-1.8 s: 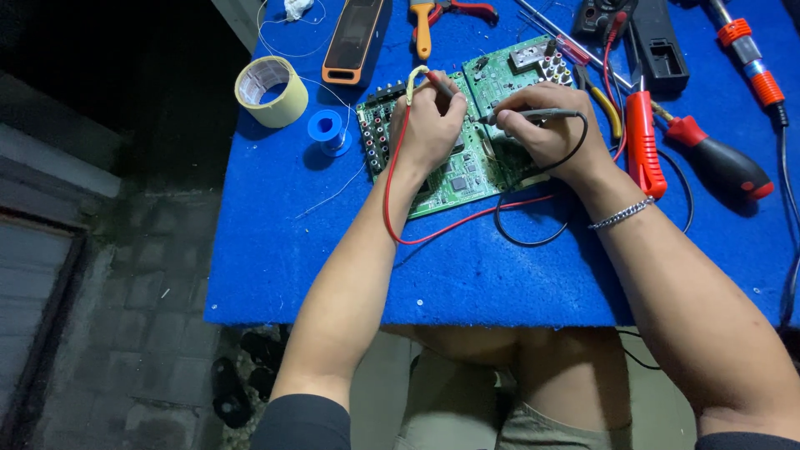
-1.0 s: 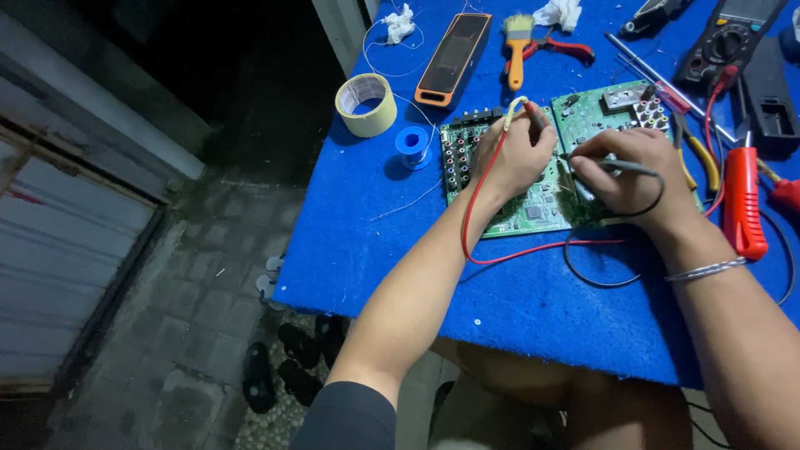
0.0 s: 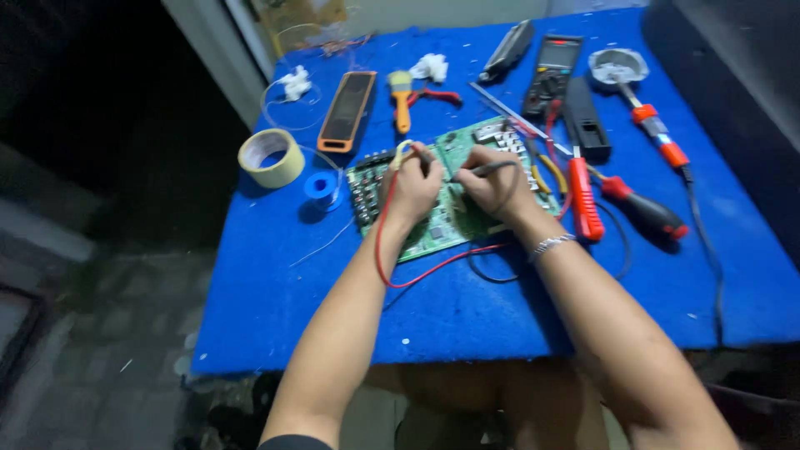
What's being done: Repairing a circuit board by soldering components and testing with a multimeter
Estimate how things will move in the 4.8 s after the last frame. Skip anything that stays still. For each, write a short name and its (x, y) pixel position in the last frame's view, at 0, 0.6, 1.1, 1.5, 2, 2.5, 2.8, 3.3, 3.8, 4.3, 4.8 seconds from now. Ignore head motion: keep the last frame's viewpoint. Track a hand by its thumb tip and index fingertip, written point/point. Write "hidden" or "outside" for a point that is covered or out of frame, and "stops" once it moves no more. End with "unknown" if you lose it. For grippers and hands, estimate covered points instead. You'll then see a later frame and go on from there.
red multimeter probe: (420, 151) (419, 153) (421, 154) (419, 155) (416, 153) (417, 152) (428, 157) (484, 213) stops
black multimeter probe: (488, 169) (487, 161) (489, 161) (488, 166) (482, 168) (489, 161) (497, 154) (494, 178) (494, 178) (494, 178) (469, 178)
red utility knife: (584, 196) (584, 196) (584, 196) (584, 196) (584, 196) (584, 196) (584, 196) (584, 196) (584, 196) (606, 212) (582, 206)
left hand: (434, 161)/(430, 168) (436, 164)/(431, 166) (437, 165)/(433, 167) (435, 161)/(433, 163) (432, 160)/(430, 161) (436, 152)/(433, 154) (443, 159)/(446, 149) (435, 164)/(432, 140) (423, 168)/(418, 156) stops
right hand: (457, 171)/(462, 168) (455, 170)/(461, 171) (457, 170)/(459, 174) (453, 172)/(456, 173) (450, 175)/(452, 172) (457, 155)/(462, 156) (491, 148)/(467, 126) (524, 156)/(534, 157) (537, 158)/(546, 159) (532, 149)/(541, 143) (467, 169)/(479, 147)

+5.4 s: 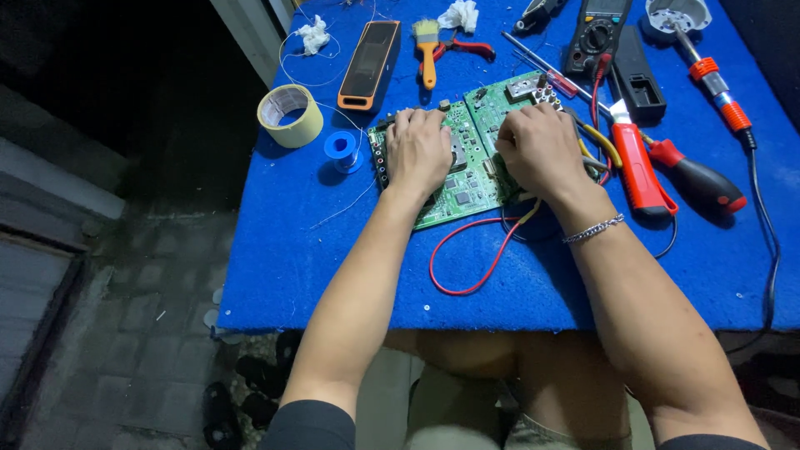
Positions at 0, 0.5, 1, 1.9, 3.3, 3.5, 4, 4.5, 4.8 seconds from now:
red multimeter probe: (538, 200) (539, 182) (464, 110) (459, 112) (461, 122) (463, 122) (447, 124) (438, 127) (439, 122)
black multimeter probe: (520, 139) (540, 138) (572, 64) (534, 111) (538, 119) (543, 117) (515, 124) (509, 127) (497, 128)
left hand: (446, 129)/(442, 119) (511, 179)/(534, 165) (475, 103)/(486, 94) (467, 114)/(472, 95) (471, 122)/(477, 118) (473, 122)/(479, 118) (467, 127)/(472, 118) (463, 131)/(468, 125) (464, 121)/(469, 111)
right hand: (499, 145)/(508, 140) (535, 143)/(542, 138) (571, 77)/(554, 75) (512, 101)/(509, 92) (510, 109)/(515, 108) (520, 108)/(519, 111) (507, 112)/(513, 116) (504, 105)/(499, 106) (495, 119)/(498, 121)

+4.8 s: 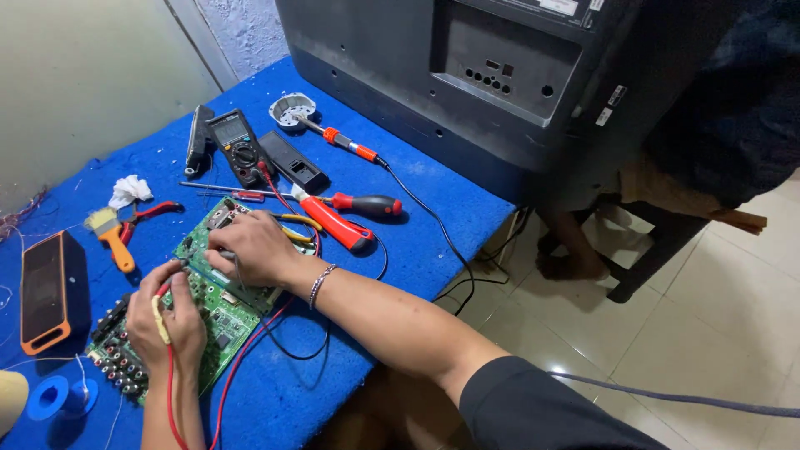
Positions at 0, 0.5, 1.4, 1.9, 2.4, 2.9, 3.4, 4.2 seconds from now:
black multimeter probe: (225, 255) (221, 255) (225, 256) (235, 241) (231, 243) (232, 244) (233, 243) (227, 242)

